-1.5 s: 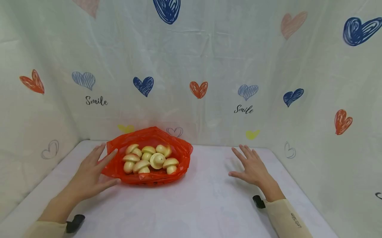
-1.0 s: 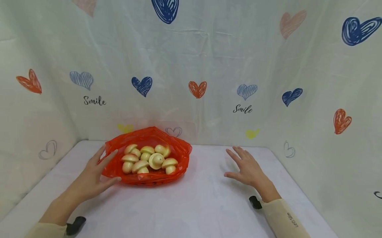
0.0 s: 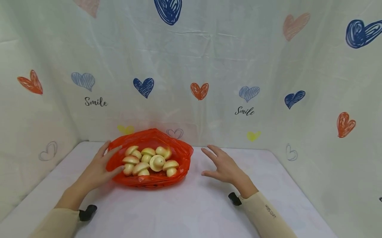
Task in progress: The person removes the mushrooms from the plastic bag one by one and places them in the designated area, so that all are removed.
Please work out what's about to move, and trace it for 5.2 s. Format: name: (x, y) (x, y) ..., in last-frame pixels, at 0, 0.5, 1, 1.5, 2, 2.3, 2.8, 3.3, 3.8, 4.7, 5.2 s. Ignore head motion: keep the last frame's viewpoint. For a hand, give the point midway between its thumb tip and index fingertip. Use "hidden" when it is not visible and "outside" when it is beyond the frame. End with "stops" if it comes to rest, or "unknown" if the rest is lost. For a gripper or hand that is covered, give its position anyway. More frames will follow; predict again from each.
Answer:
cream toy mushroom with pinkish cap: (171, 167) (171, 167) (171, 167) (171, 167) (171, 167) (169, 167) (169, 168) (168, 168) (170, 165) (173, 157) (177, 154)
right hand: (201, 163) (188, 159) (165, 157) (164, 162) (163, 167) (164, 167) (163, 168) (163, 168) (165, 164) (168, 156) (173, 152)

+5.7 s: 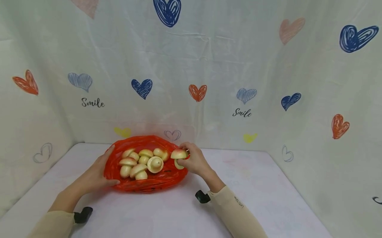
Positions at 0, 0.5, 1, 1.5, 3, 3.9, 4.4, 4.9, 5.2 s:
cream toy mushroom with pinkish cap: (179, 157) (183, 154) (185, 153) (192, 149) (200, 157) (199, 159) stops
right hand: (176, 156) (180, 152) (181, 150) (188, 146) (195, 154) stops

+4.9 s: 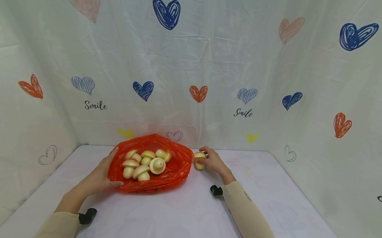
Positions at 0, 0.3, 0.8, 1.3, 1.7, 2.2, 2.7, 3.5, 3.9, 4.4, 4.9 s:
right hand: (196, 156) (196, 156) (196, 153) (193, 150) (188, 149) (180, 153) (173, 157) (162, 162) (154, 162) stops

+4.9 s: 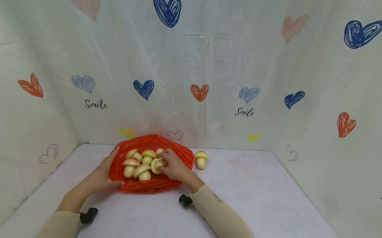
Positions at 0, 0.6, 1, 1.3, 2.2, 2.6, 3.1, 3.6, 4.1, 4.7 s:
cream toy mushroom with pinkish cap: (158, 166) (158, 168) (158, 169) (159, 168) (162, 167) (163, 167) (163, 165) (161, 163) (164, 161) (174, 163)
right hand: (154, 164) (153, 168) (153, 170) (154, 168) (157, 167) (157, 167) (157, 165) (155, 163) (159, 162) (169, 163)

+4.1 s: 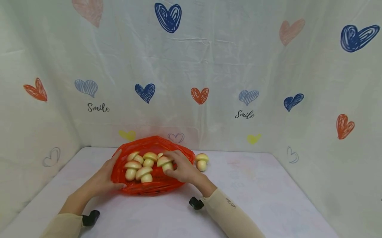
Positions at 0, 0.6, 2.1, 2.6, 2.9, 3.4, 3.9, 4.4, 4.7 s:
cream toy mushroom with pinkish cap: (165, 163) (175, 165) (204, 153) (209, 153) (213, 154) (216, 156) (218, 159) (217, 163) (217, 163)
right hand: (161, 164) (170, 165) (201, 153) (207, 153) (211, 153) (214, 156) (215, 160) stops

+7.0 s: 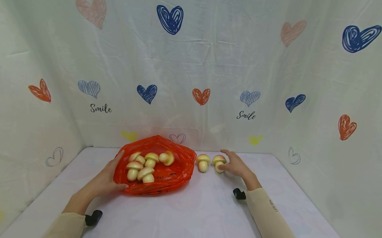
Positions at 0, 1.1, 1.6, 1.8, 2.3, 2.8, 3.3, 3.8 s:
right hand: (219, 160) (211, 155) (203, 158) (200, 159) (196, 162) (189, 163) (177, 163) (165, 168)

